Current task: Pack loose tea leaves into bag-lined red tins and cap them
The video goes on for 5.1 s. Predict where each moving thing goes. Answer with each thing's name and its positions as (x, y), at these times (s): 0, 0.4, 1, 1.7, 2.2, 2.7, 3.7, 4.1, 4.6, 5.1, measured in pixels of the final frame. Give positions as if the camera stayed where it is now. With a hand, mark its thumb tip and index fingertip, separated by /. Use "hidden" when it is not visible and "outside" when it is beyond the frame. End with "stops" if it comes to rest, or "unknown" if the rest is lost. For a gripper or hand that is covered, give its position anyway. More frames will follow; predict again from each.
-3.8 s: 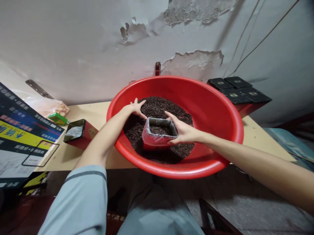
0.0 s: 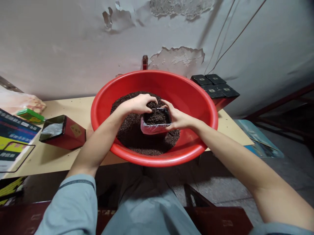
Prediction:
red tea tin: (156, 123) (157, 126) (158, 123) (156, 129) (158, 127) (162, 132) stops
clear plastic liner bag: (156, 121) (156, 127) (155, 118) (154, 129) (157, 123) (159, 122) (162, 116) (162, 116) (163, 121) (161, 118)
left hand: (149, 111)/(156, 106) (163, 124)/(166, 116) (162, 139)/(165, 118) (161, 125)/(166, 117) (150, 112)/(147, 120) (152, 121)/(145, 121) (148, 122)/(146, 118) (144, 108)/(139, 107) (163, 116)/(166, 106) (166, 123)/(165, 114)
right hand: (164, 130)/(159, 102) (164, 129)/(162, 97) (164, 130)/(160, 98) (161, 130)/(156, 105) (162, 115)/(165, 119) (170, 118)/(169, 109) (174, 116)/(177, 110) (181, 124)/(178, 101) (159, 121)/(160, 118) (168, 120)/(164, 126)

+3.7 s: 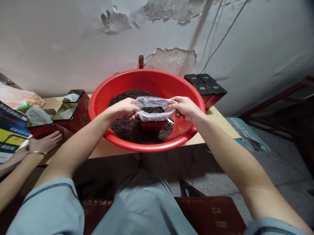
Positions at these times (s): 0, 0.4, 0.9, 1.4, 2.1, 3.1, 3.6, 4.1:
red tea tin: (154, 122) (154, 122) (154, 122) (154, 122) (154, 122) (155, 118) (154, 116) (157, 117)
clear plastic liner bag: (155, 109) (155, 109) (156, 114) (154, 112) (157, 113) (162, 117) stops
left hand: (142, 114)/(141, 110) (138, 101)/(134, 101) (155, 109)/(158, 100) (159, 117)/(159, 108) (156, 115)/(161, 111) (160, 123)/(160, 119) (159, 121)/(160, 118) (157, 124)/(158, 118)
right hand: (166, 109)/(168, 104) (172, 115)/(170, 97) (152, 114)/(153, 111) (160, 113)/(156, 117) (154, 114)/(157, 112) (171, 106)/(169, 106) (159, 117)/(160, 115) (164, 115)/(160, 114)

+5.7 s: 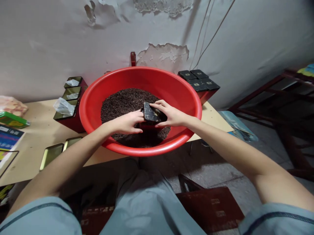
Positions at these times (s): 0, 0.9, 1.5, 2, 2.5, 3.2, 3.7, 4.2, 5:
red tea tin: (151, 121) (148, 123) (149, 122) (262, 76) (216, 105) (213, 101) stops
red tea tin: (70, 117) (70, 117) (70, 117) (70, 117) (70, 117) (70, 117) (70, 125) (60, 95) (145, 93)
black tin lid with gold underside: (152, 113) (148, 116) (151, 112) (276, 60) (224, 94) hidden hidden hidden (223, 94)
black tin lid with gold underside: (72, 143) (72, 143) (72, 143) (72, 143) (72, 143) (72, 143) (72, 143) (71, 151) (127, 103)
clear plastic liner bag: (64, 107) (64, 107) (64, 107) (64, 107) (64, 107) (64, 107) (58, 112) (55, 62) (144, 81)
left hand: (141, 129)/(146, 126) (147, 117)/(147, 112) (142, 108)/(143, 99) (254, 71)/(268, 55) (223, 104)/(226, 101) (158, 119)/(158, 116) (109, 137)/(110, 130) (80, 153)/(84, 150) (124, 110)/(125, 111)
right hand: (156, 127)/(148, 105) (152, 130)/(144, 110) (154, 124)/(149, 105) (247, 79)/(268, 61) (221, 102)/(225, 97) (132, 96)/(128, 90) (67, 121)/(68, 121) (76, 89)/(73, 86) (155, 90)/(149, 89)

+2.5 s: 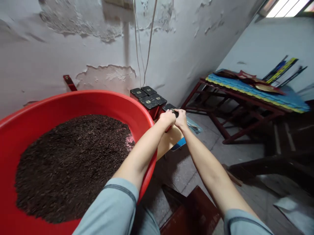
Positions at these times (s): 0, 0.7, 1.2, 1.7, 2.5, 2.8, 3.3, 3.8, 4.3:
red tea tin: (169, 119) (163, 123) stops
red tea tin: outside outside outside outside (87, 133) (72, 145) (74, 152) (78, 149) (82, 141)
black tin lid with gold underside: outside outside outside outside (66, 151) (19, 187) stops
clear plastic liner bag: outside outside outside outside (83, 117) (75, 136) (76, 139) (77, 134) (83, 128)
left hand: (173, 119)/(175, 114) (105, 173)/(107, 164) outside/(26, 218) outside (62, 161)/(65, 160) (33, 121)/(46, 117) (56, 129)/(62, 125) (62, 141)/(74, 122) (60, 140)/(67, 116)
right hand: (172, 116)/(174, 111) (60, 150)/(53, 140) outside outside (101, 124)/(94, 124) (98, 131)/(92, 137) (85, 143)/(74, 148) (84, 139)/(92, 144) (96, 122)/(94, 120)

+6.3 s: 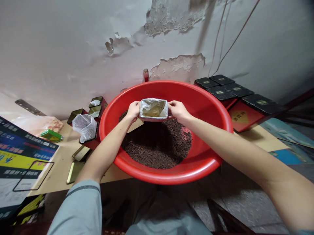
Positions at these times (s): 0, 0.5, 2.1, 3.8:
red tea tin: (154, 114) (153, 115) (150, 114) (162, 112)
clear plastic liner bag: (154, 109) (153, 111) (150, 111) (161, 102)
left hand: (144, 102)/(143, 105) (142, 116)/(141, 102) (146, 121)/(146, 102) unknown
right hand: (166, 104)/(165, 106) (160, 123)/(159, 104) (158, 126)/(159, 98) (170, 123)/(160, 105)

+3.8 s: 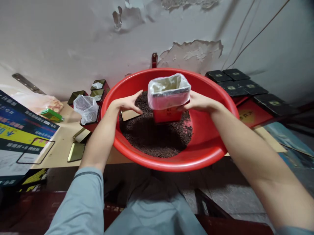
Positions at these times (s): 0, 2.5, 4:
red tea tin: (168, 101) (127, 92) hidden
clear plastic liner bag: (169, 90) (128, 86) hidden

